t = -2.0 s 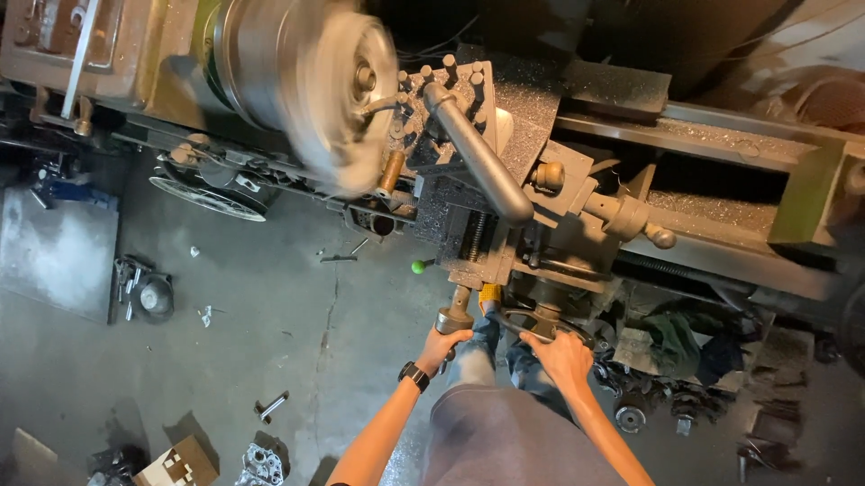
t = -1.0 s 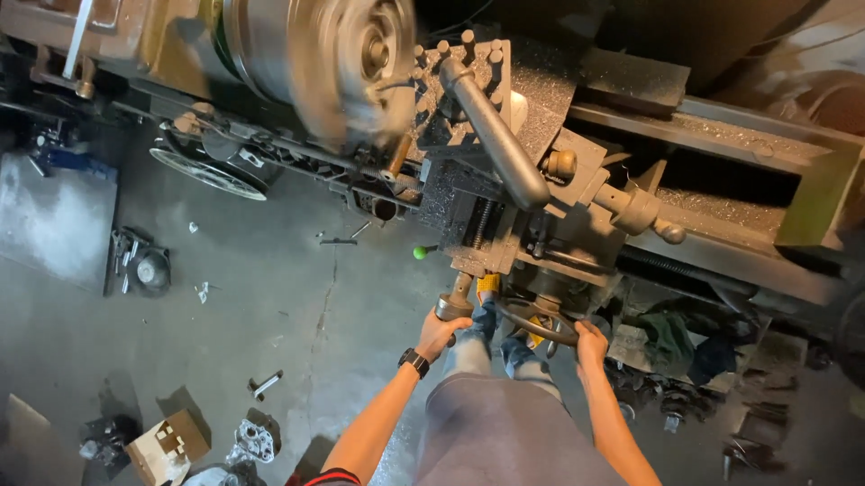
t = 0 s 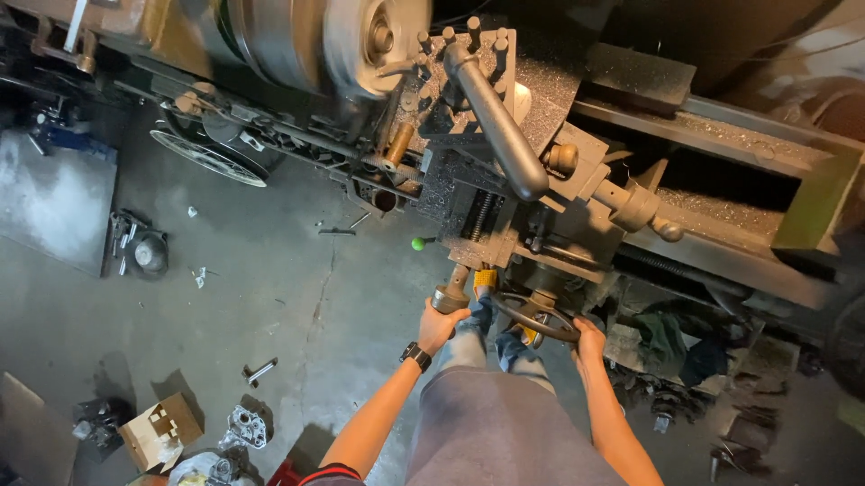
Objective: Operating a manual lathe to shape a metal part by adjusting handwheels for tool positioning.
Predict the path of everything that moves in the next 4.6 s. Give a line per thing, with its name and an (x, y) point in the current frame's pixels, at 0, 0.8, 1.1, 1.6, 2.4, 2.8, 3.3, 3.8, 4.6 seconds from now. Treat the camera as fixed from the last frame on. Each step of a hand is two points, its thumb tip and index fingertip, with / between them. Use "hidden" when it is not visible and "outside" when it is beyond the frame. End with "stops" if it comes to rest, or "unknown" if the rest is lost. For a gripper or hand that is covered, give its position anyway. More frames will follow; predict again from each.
left hand: (477, 313)/(446, 303) (531, 330)/(524, 309) (472, 302)/(458, 285) (465, 317)/(447, 299) (470, 313)/(436, 299) stops
right hand: (571, 317)/(573, 314) (575, 316)/(578, 319) (570, 314)/(574, 320) (574, 333)/(567, 323) (557, 336)/(567, 336) (547, 334)/(567, 328) (540, 327)/(561, 334) (531, 326)/(558, 331) (520, 323)/(553, 330)

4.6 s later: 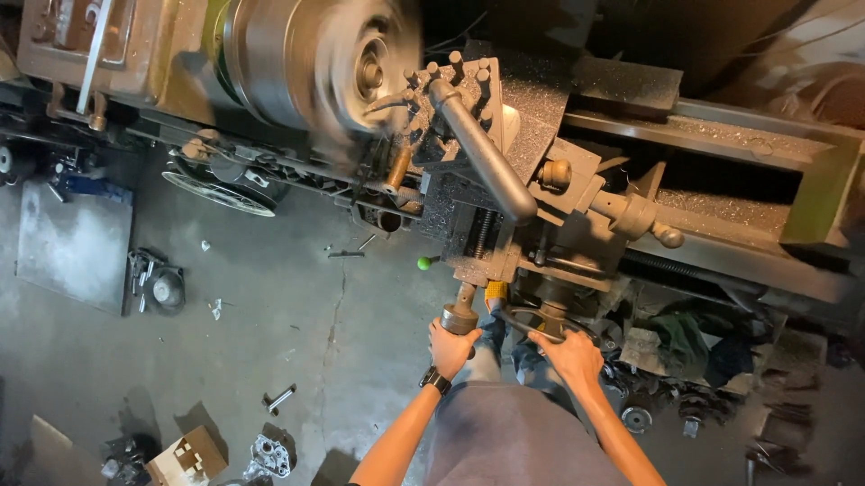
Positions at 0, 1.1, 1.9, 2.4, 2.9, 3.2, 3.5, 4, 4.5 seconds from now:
left hand: (481, 331)/(444, 321) (482, 331)/(444, 320) (479, 332)/(443, 323) (478, 330)/(440, 322) (479, 330)/(439, 321) (480, 331)/(440, 321) (496, 333)/(465, 308) (533, 337)/(528, 316) (464, 356)/(445, 307)
right hand: (529, 337)/(563, 341) (521, 335)/(556, 340) (577, 327)/(585, 328) (581, 328)/(585, 326) (581, 328)/(585, 324) (584, 326)/(595, 325) (585, 325)/(588, 326) (576, 327)/(578, 324) (584, 324)/(577, 321)

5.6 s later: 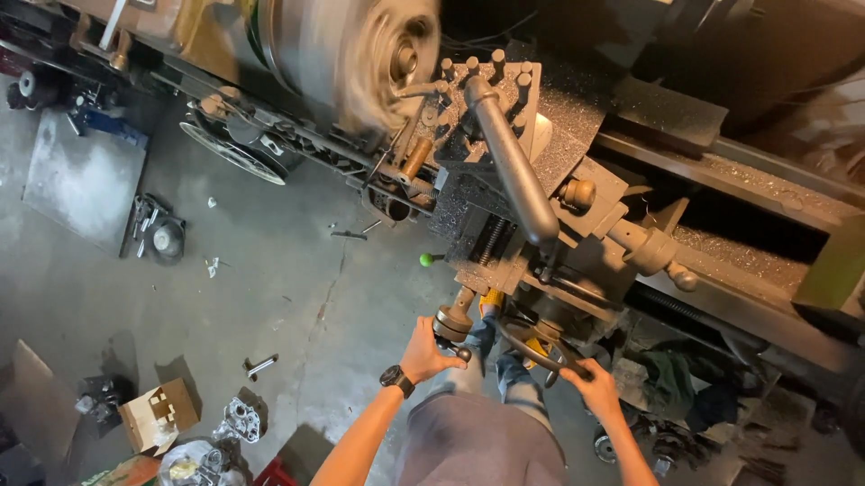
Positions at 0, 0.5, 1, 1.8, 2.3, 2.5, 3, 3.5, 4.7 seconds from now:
right hand: (563, 370)/(570, 371) (547, 365)/(573, 362) (536, 358)/(571, 359) (527, 352)/(559, 373) (523, 349)/(552, 376) (522, 347)/(550, 373) (514, 347)/(550, 370) (513, 345)/(546, 371) (511, 344)/(542, 368)

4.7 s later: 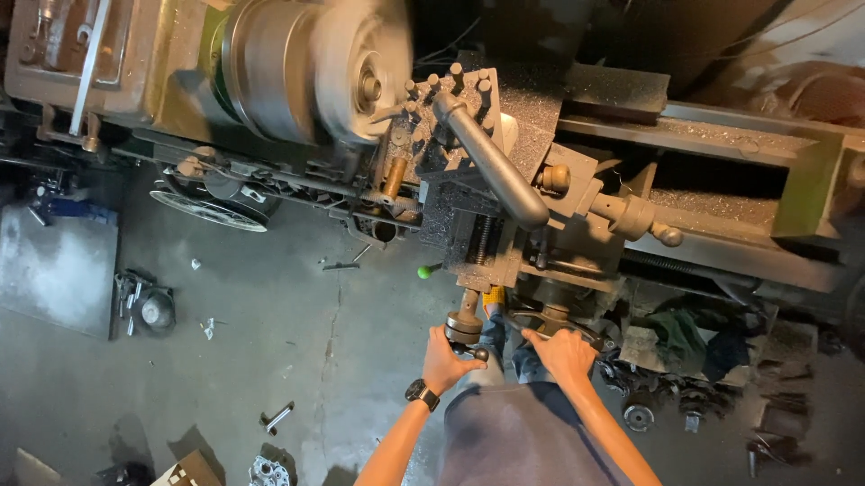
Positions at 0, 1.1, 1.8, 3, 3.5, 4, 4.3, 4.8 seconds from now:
left hand: (488, 371)/(451, 328) (488, 367)/(452, 327) (486, 367)/(450, 328) (528, 369)/(508, 338) (556, 346)/(547, 325) (567, 351)/(552, 329) (572, 352)/(555, 325) (582, 352)/(563, 326)
right hand: (523, 334)/(557, 351) (521, 334)/(555, 348) (559, 325)/(578, 338) (587, 329)/(588, 323) (585, 330)/(592, 323) (594, 322)/(594, 323) (609, 323)/(602, 332) (574, 323)/(591, 328)

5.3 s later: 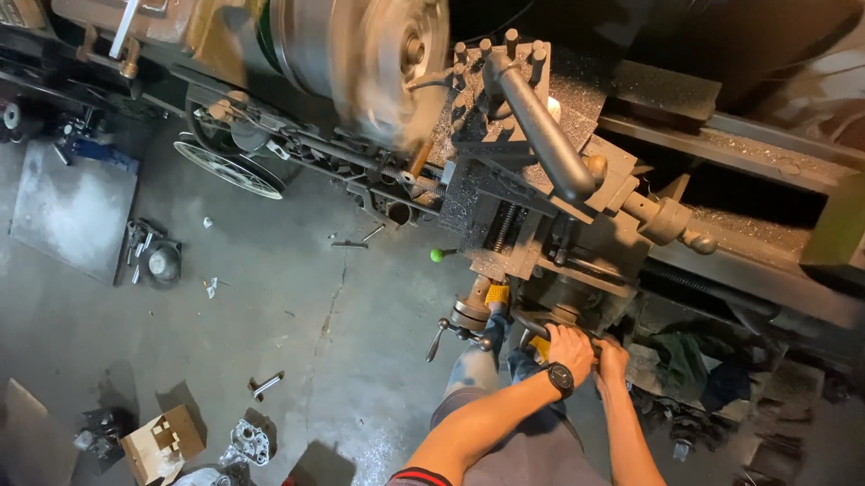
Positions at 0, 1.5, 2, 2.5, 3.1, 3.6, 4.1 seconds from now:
left hand: (590, 347)/(575, 330) (571, 353)/(552, 328) (576, 363)/(559, 336) (581, 356)/(553, 334) (590, 353)/(568, 334) (593, 350)/(575, 341) (580, 353)/(568, 334)
right hand: (593, 341)/(597, 342) (595, 337)/(596, 337) (589, 360)/(588, 336) (588, 326)/(590, 341) stops

